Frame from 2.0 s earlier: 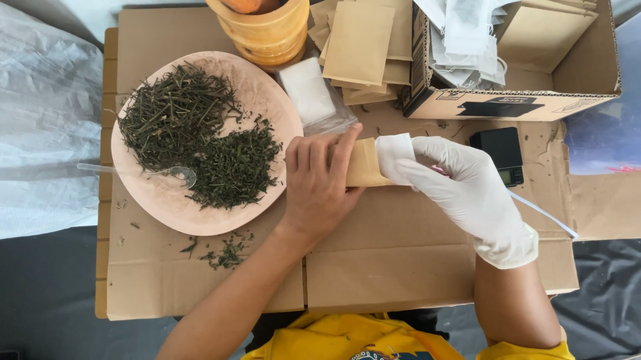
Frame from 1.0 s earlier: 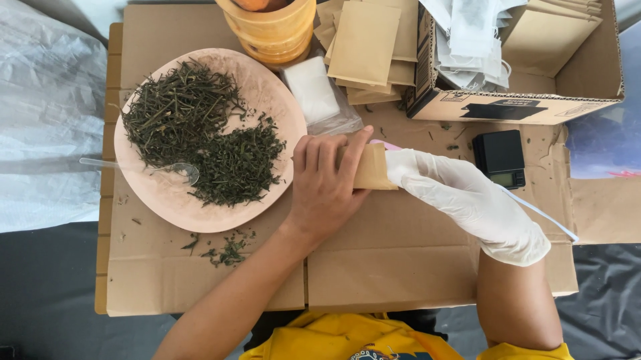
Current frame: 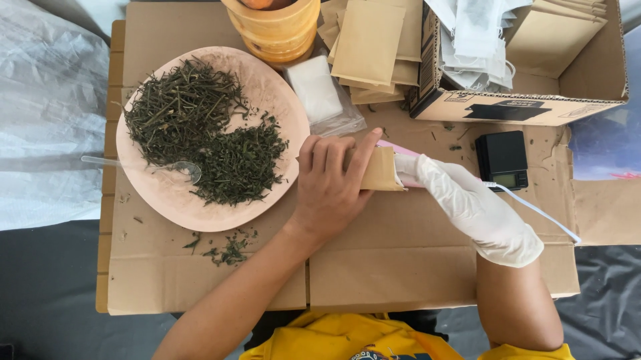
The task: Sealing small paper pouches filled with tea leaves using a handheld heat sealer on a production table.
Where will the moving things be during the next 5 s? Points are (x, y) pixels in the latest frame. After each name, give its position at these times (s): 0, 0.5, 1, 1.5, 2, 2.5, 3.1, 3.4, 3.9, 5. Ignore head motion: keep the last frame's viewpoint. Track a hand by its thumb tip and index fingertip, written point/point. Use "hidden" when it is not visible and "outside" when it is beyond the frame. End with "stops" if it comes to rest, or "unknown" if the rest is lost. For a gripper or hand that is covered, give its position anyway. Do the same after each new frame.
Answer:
brown paper pouch: (377, 170) (377, 172) (374, 168) (368, 164) (360, 162) (371, 172) (369, 168) (359, 166) (371, 178) (368, 167)
left hand: (375, 166)/(378, 130) (381, 169)/(381, 131) (377, 164)/(376, 126) (384, 166)/(362, 122) (372, 158)/(345, 117) (390, 174)/(362, 128) (387, 175)/(359, 125) (392, 175)/(338, 121) (372, 165)/(371, 147) (358, 154)/(354, 143)
right hand: (397, 158)/(366, 160) (409, 165)/(384, 160) (412, 164)/(380, 155) (425, 166)/(386, 162) (397, 178)/(394, 179) (404, 158)/(392, 158) (415, 195)/(379, 181) (367, 194)/(380, 151) (396, 161)/(392, 162) (386, 156)/(391, 136)

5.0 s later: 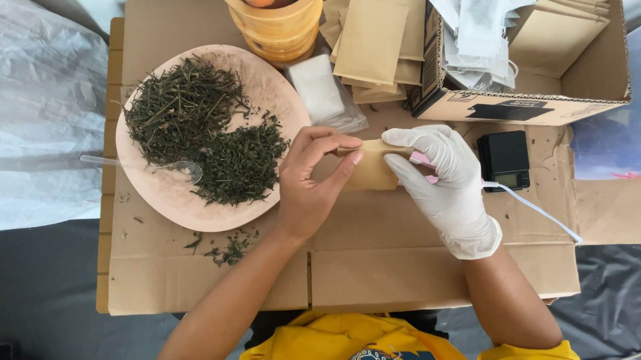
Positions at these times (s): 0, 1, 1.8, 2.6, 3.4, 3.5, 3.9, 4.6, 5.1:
brown paper pouch: (371, 166) (366, 180) (373, 182) (361, 179) (373, 181) (374, 182) (379, 189) (367, 179) (372, 188)
pink handheld heat sealer: (426, 167) (426, 167) (426, 167) (441, 166) (412, 163) (417, 164) (423, 168) (446, 167) (432, 167)
left hand: (361, 153)/(357, 142) (371, 162)/(366, 155) (379, 166)/(376, 157) (357, 163)/(366, 151) (374, 168)/(373, 166) (377, 172)/(375, 172) (376, 170)/(376, 164) (350, 165)/(353, 161) (363, 168)/(359, 170)
right hand: (389, 155)/(394, 136) (380, 156)/(383, 150) (386, 149)/(388, 149) (440, 174)/(432, 134) (398, 175)/(399, 150) (404, 180)/(404, 150) (408, 191)/(411, 167) (433, 190)/(421, 161) (420, 201)/(407, 153)

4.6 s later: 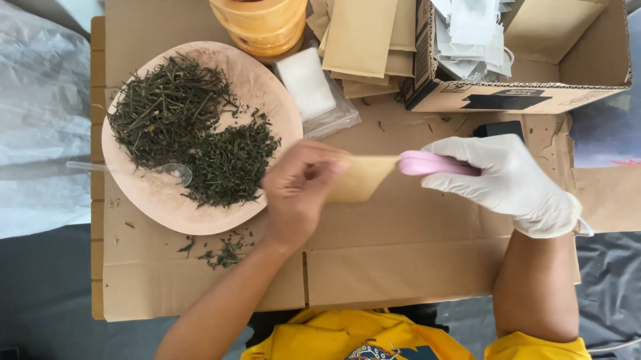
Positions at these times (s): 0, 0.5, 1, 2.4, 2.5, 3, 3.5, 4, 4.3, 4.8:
brown paper pouch: (359, 178) (364, 188) (370, 190) (367, 184) (367, 179) (370, 184) (372, 190) (382, 203) (384, 214) (383, 217)
pink handheld heat sealer: (439, 165) (425, 166) (413, 173) (435, 167) (435, 165) (432, 155) (422, 167) (418, 173) (413, 178) (408, 179)
left hand: (341, 164)/(343, 160) (354, 167)/(351, 170) (367, 172)/(365, 173) (364, 182)/(372, 160) (364, 177)/(373, 158) (368, 175)/(378, 163) (377, 176)/(379, 185) (384, 184)/(365, 203) (389, 192)/(383, 206) (387, 195)/(378, 209)
right hand: (428, 186)/(415, 157) (415, 198)/(401, 149) (398, 196)/(397, 169) (426, 186)/(412, 160) (426, 184)/(412, 157) (421, 183)/(409, 141) (405, 178)/(407, 156) (404, 186)/(409, 173) (401, 195)/(403, 170) (397, 192)/(398, 174)

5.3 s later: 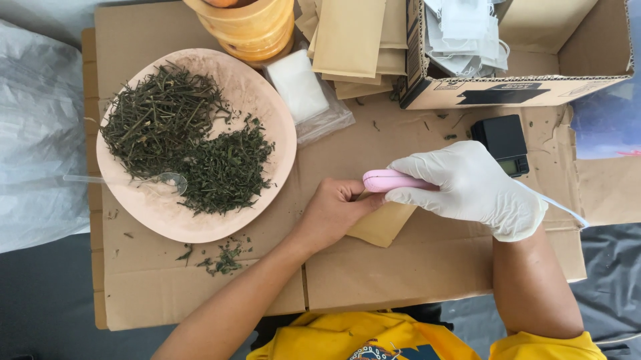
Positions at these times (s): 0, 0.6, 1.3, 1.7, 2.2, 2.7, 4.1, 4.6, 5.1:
brown paper pouch: (381, 219) (381, 219) (367, 237) (346, 251) (346, 252) (358, 208) (339, 171) (362, 187) (367, 191)
pink handheld heat sealer: (401, 181) (401, 182) (397, 196) (391, 207) (395, 193) (402, 180) (437, 158) (408, 167) (410, 176)
left hand: (386, 197)/(386, 206) (385, 198)/(375, 214) (382, 216)/(341, 221) (363, 238)/(324, 226) (362, 240)/(349, 249) (368, 193)/(370, 195) (312, 145)/(317, 141) (350, 164)/(353, 158) (355, 172)/(358, 166)
right hand: (394, 187)/(394, 179) (392, 193)/(396, 174) (387, 208)/(384, 196) (380, 220)/(385, 211) (387, 207)/(379, 189) (394, 196)/(387, 170) (424, 179)/(418, 144) (394, 189)/(391, 151) (397, 195)/(403, 180)

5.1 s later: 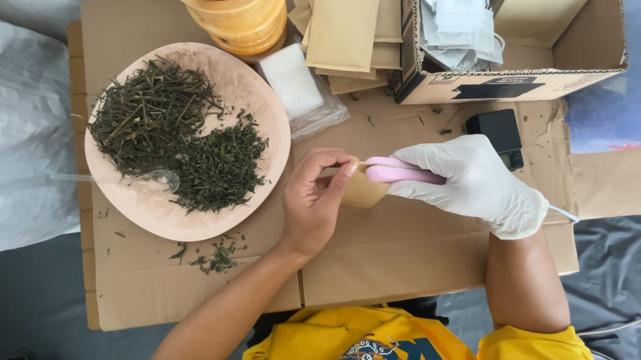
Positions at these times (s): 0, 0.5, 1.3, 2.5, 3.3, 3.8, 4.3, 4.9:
brown paper pouch: (362, 187) (344, 172) (364, 187) (372, 202) stops
pink handheld heat sealer: (405, 171) (419, 161) (413, 168) (400, 181) (397, 173) (387, 169) stops
left hand: (349, 167)/(353, 162) (318, 152)/(321, 147) (360, 175)/(364, 169) (370, 188)/(368, 181) (375, 184)/(381, 184) stops
right hand: (392, 190)/(398, 176) (402, 183)/(404, 156) (395, 188)/(396, 158) (383, 196)/(376, 171) (388, 187)/(383, 172) (379, 184)/(370, 158) (381, 177)/(376, 157) (382, 185)/(382, 162)

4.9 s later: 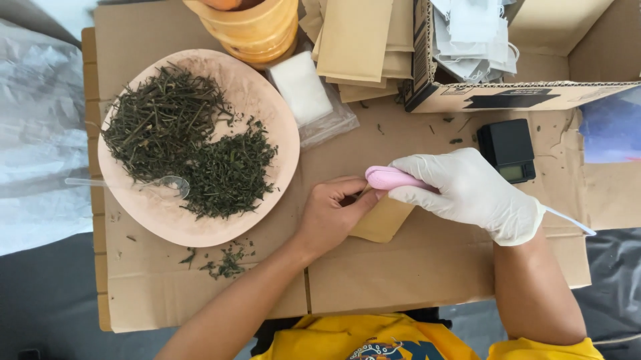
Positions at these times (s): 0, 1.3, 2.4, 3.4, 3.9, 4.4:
brown paper pouch: (381, 216) (369, 211) (339, 182) (348, 196) (438, 175) outside
pink handheld heat sealer: (400, 180) (407, 180) (409, 174) (420, 188) stops
left hand: (383, 193)/(385, 197) (359, 172)/(360, 172) (306, 157)/(305, 154) (315, 160)/(313, 157) (428, 182)/(424, 154) outside
right hand: (390, 197)/(391, 174) (389, 199)/(391, 172) (391, 196)/(402, 163) (373, 190)/(372, 167) (457, 155)/(469, 143) outside

